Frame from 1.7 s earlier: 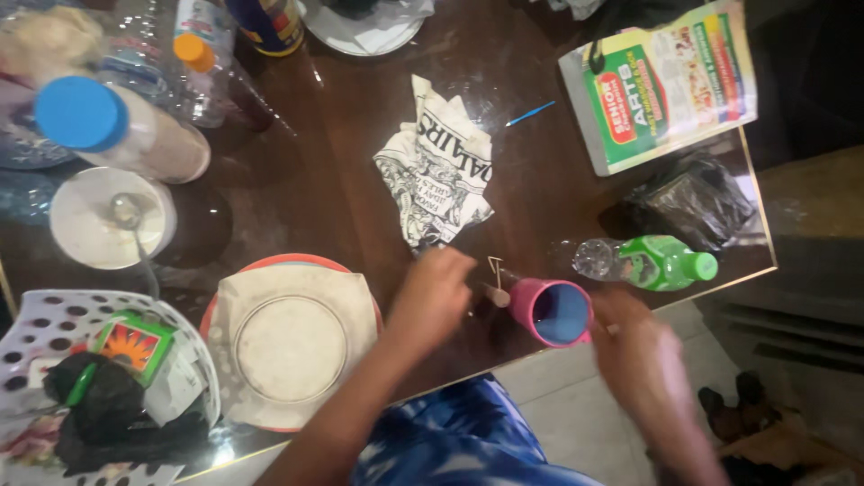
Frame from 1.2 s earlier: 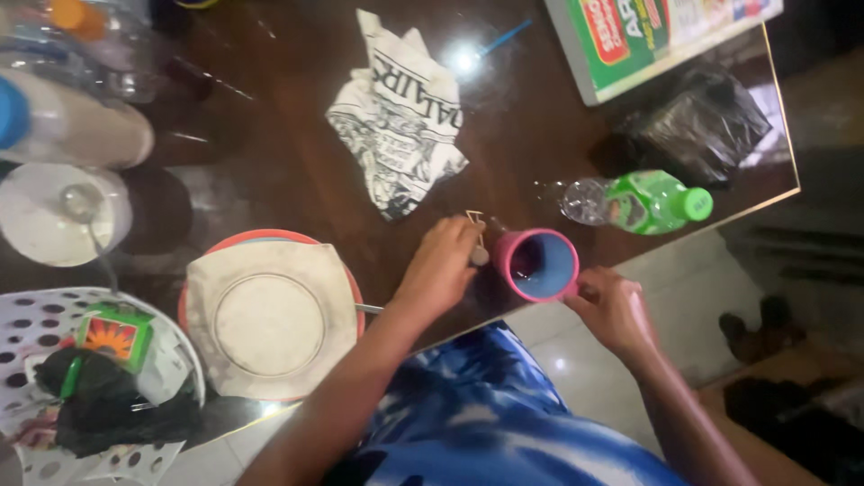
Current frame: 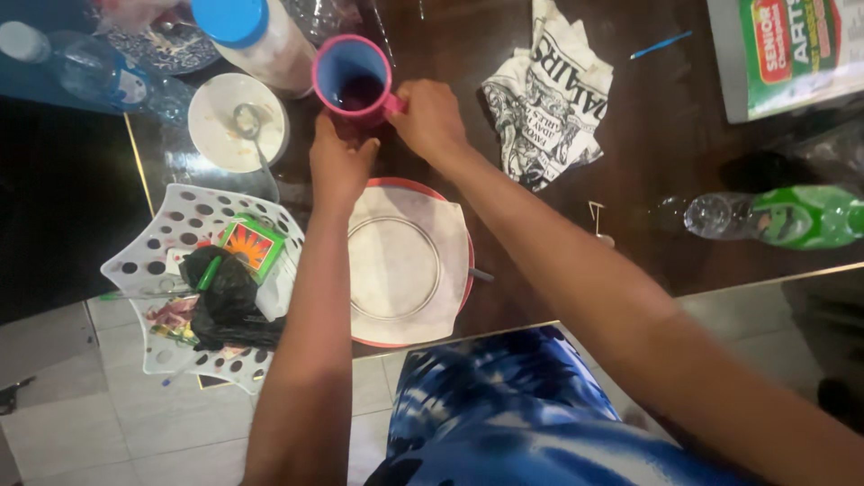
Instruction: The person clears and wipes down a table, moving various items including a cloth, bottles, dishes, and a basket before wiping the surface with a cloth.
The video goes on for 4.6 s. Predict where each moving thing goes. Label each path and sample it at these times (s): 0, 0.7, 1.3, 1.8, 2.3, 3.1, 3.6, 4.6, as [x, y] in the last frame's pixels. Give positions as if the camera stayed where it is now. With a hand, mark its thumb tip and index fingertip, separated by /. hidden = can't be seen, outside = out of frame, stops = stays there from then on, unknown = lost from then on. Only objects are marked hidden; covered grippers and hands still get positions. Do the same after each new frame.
pink mug with blue interior: [354, 84] [333, 61] stops
small pinkish-brown bottle: [605, 240] [605, 240] [605, 240] [605, 240] [605, 240] [575, 207] [417, 117] hidden
left hand: [374, 143]/[341, 107] [382, 157]/[341, 116] [454, 152]/[444, 108] [456, 158]/[446, 116] [529, 175]/[537, 139] [549, 222]/[572, 180] [418, 122]/[414, 100] [382, 121]/[389, 112]
right hand: [389, 114]/[401, 109] [562, 191]/[564, 170] [788, 302]/[797, 279] [776, 315]/[784, 294] [611, 255]/[641, 225] [561, 213]/[583, 184] [541, 132]/[553, 104] [480, 163]/[511, 108]

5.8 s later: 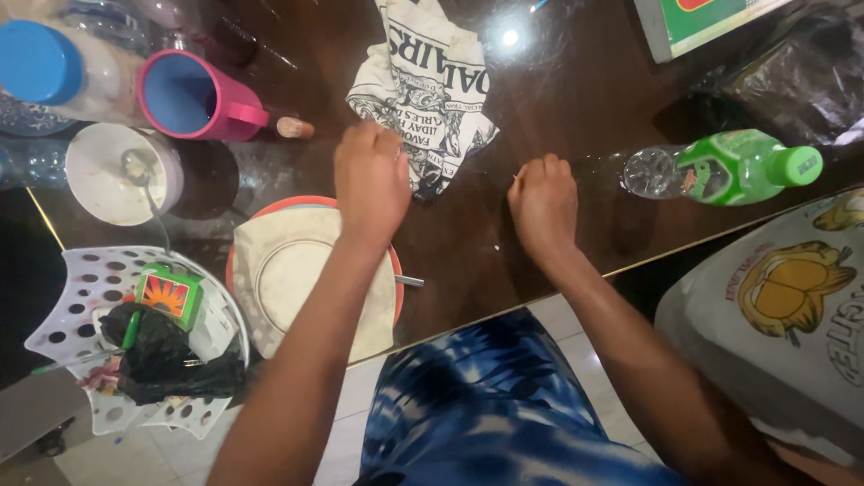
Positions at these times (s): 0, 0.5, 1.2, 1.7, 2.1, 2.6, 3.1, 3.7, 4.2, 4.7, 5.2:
thin bent wooden stick: [516, 178] [469, 144] [451, 160] [447, 156] [454, 140] [287, 147] hidden hidden hidden hidden hidden
white cloth with black print: [423, 97] [423, 97] [423, 97] [423, 97] [423, 97] [423, 97] [402, 57] [452, 45] [515, 114] [481, 184] [428, 151]
left hand: [403, 159]/[399, 146] [441, 171]/[437, 150] [465, 166]/[462, 154] [456, 152]/[455, 145] [469, 139]/[475, 138] [358, 138]/[362, 133] [114, 150]/[109, 144] [215, 179]/[212, 170] [386, 167]/[384, 144] [406, 188]/[405, 160] [488, 161]/[496, 127]
right hand: [520, 177]/[523, 178] [487, 140]/[484, 132] [486, 147]/[481, 146] [556, 194]/[556, 196] [478, 134]/[482, 132] [358, 142]/[361, 136] [365, 98]/[377, 51] [410, 108]/[422, 69] [484, 157]/[482, 124] [472, 231]/[455, 202] [440, 202]/[447, 162]

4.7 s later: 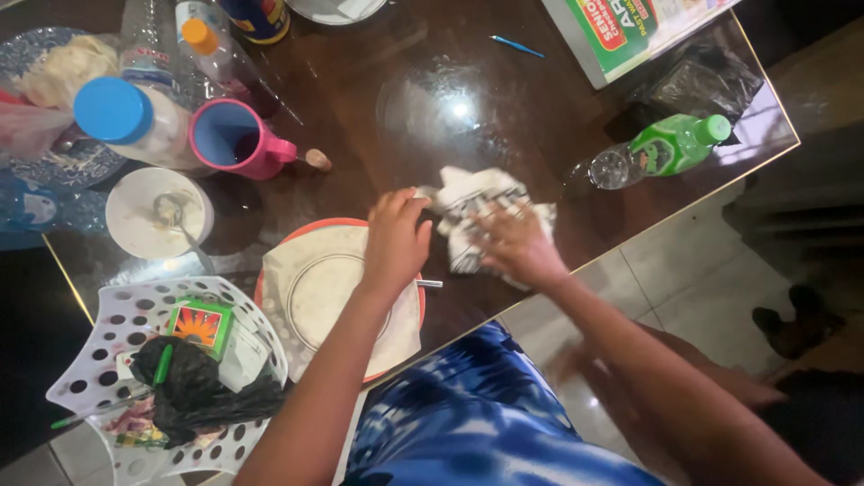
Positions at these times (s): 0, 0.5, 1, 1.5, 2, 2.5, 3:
white cloth with black print: [489, 219] [441, 193] [514, 185] [594, 202] [449, 103] [534, 128] [582, 176]
plastic bottle with green label and cap: [657, 150] [657, 150] [657, 150] [615, 110] [359, 71] [355, 54] [348, 54]
left hand: [429, 225]/[428, 201] [512, 192]/[517, 163] [736, 167]/[799, 107] [689, 115]/[700, 84] [379, 47]/[367, 18] [366, 22]/outside [374, 10]/outside
right hand: [484, 262]/[467, 237] [453, 238]/[456, 202] [512, 243]/[504, 213] [563, 252]/[557, 233] [446, 156]/[430, 130] [513, 167]/[513, 140] [562, 223]/[559, 191]

